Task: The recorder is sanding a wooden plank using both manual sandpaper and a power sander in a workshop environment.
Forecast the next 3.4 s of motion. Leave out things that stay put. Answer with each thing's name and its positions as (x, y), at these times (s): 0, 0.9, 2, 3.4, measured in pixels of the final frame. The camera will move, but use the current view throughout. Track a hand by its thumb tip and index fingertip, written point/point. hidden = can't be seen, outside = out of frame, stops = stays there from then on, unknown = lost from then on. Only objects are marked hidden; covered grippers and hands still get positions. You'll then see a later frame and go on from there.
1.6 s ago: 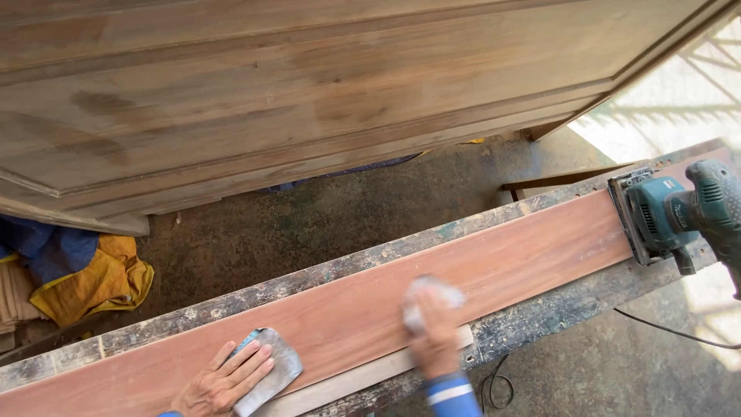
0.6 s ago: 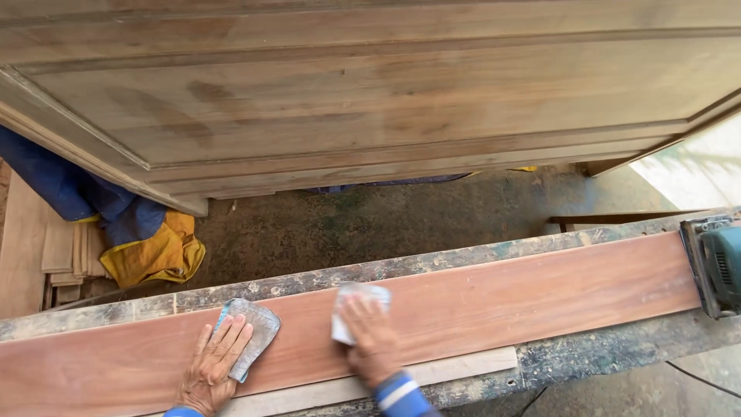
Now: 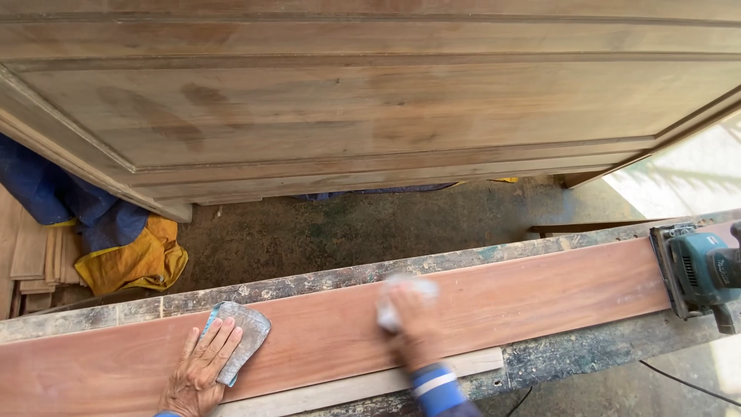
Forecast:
gray sandpaper with blue edge: (241, 335) (242, 339) (178, 351) (135, 351)
white folded sandpaper: (405, 300) (485, 289) (441, 299) (440, 305)
left hand: (231, 360)/(237, 329) (226, 365)/(238, 330) (170, 381)/(174, 346) (124, 380)/(133, 345)
right hand: (398, 324)/(393, 294) (455, 289)/(469, 271) (431, 321)/(421, 290) (411, 307)/(419, 290)

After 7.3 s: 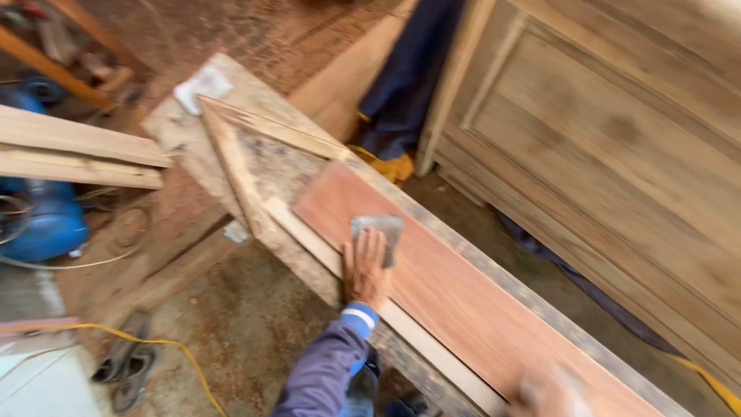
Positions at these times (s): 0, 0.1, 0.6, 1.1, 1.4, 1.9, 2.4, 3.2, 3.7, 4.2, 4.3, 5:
gray sandpaper with blue edge: (379, 236) (375, 233) (377, 242) (375, 242) (370, 234) (372, 231) (365, 231) (500, 321) outside (352, 211) (349, 203) (334, 176)
white folded sandpaper: hidden (475, 341) (564, 376) (624, 402) (514, 333) (584, 387) outside outside outside (538, 380) (508, 361) (426, 298)
left hand: (385, 261)/(379, 232) (385, 263)/(379, 232) (384, 266)/(377, 237) (383, 269)/(378, 239) (378, 260)/(372, 238) (381, 259)/(371, 238) (373, 256)/(364, 234) (504, 352)/(521, 330) outside/(607, 414) (350, 240)/(349, 209) (345, 234)/(345, 203) (326, 205)/(327, 172)

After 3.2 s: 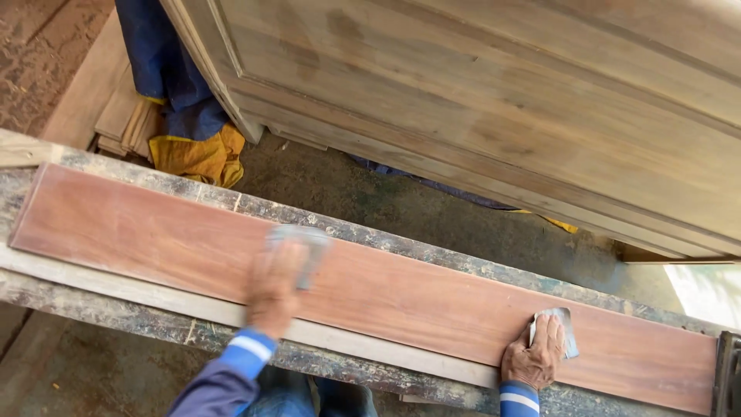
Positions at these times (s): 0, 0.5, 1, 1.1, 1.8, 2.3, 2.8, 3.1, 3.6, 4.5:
gray sandpaper with blue edge: (299, 253) (415, 288) (108, 210) (99, 202) (51, 179) outside outside outside outside outside
white folded sandpaper: (556, 331) (458, 304) (382, 284) (347, 281) (225, 264) (203, 259) (85, 231) (128, 246) (107, 237) (82, 233)
left hand: (313, 278)/(319, 252) (398, 310)/(408, 287) (126, 241)/(100, 209) (118, 237)/(92, 204) (64, 216)/(34, 178) (1, 213)/outside outside outside outside outside

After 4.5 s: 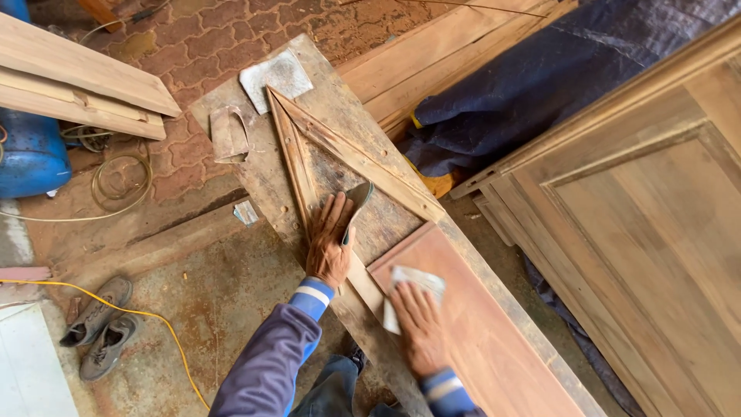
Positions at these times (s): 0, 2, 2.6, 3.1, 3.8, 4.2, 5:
gray sandpaper with blue edge: (358, 204) outside outside outside outside outside outside
white folded sandpaper: (413, 295) hidden outside outside outside outside outside
left hand: (351, 225)/(351, 199) outside outside outside outside outside outside

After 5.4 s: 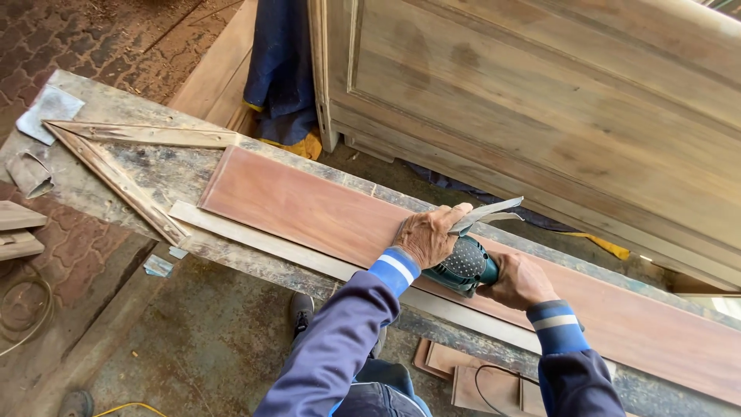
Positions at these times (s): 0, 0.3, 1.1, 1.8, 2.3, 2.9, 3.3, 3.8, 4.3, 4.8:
gray sandpaper with blue edge: (486, 212) (462, 204) (392, 180) (345, 158) (295, 140) (236, 122) (196, 102) (252, 143) (537, 240) (635, 283)
white folded sandpaper: (498, 218) (473, 213) (402, 188) (355, 166) (305, 147) (248, 126) (213, 112) (272, 146) (547, 252) (645, 290)
teal power sander: (456, 261) (434, 252) (373, 236) (329, 216) (286, 201) (234, 182) (214, 178) (268, 215) (527, 313) (607, 338)
left hand: (455, 231)/(467, 206) (433, 222)/(444, 197) (366, 202)/(372, 176) (320, 182)/(325, 155) (272, 162)/(276, 136) (218, 135)/(218, 122) (185, 123)/(196, 130) (245, 163)/(251, 163) (513, 258)/(509, 270) (616, 294)/(612, 287)
right hand: (479, 291)/(487, 274) (458, 283)/(464, 264) (395, 260)/(401, 244) (349, 244)/(353, 222) (311, 228)/(317, 211) (268, 212)/(275, 195) (247, 204)/(253, 190) (306, 242)/(309, 230) (564, 348)/(551, 309) (632, 372)/(627, 342)

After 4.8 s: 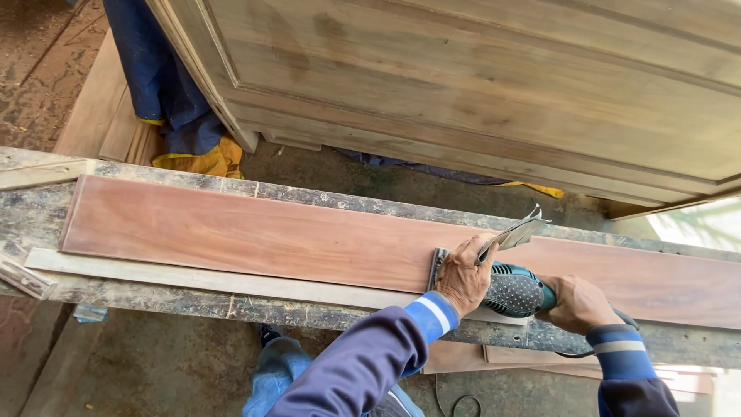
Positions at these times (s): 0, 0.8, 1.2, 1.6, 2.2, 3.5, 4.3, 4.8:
gray sandpaper with blue edge: (511, 232) (502, 252) (478, 241) (451, 231) (413, 222) (291, 203) (201, 193) (152, 185)
white folded sandpaper: (520, 236) (517, 250) (492, 239) (463, 232) (426, 223) (304, 201) (214, 189) (166, 183)
teal power sander: (504, 290) (480, 293) (460, 286) (440, 280) (410, 274) (306, 260) (223, 252) (174, 246)
left hand: (494, 246)/(493, 239) (473, 266)/(478, 247) (448, 256)/(453, 238) (422, 251)/(428, 233) (389, 242)/(392, 230) (276, 218)/(277, 210) (185, 209)/(188, 199) (136, 200)/(138, 191)
right hand: (537, 315)/(531, 287) (511, 318)/(508, 292) (493, 310)/(488, 285) (468, 301)/(471, 279) (442, 295)/(444, 272) (343, 276)/(340, 255) (262, 269)/(261, 244) (217, 265)/(216, 240)

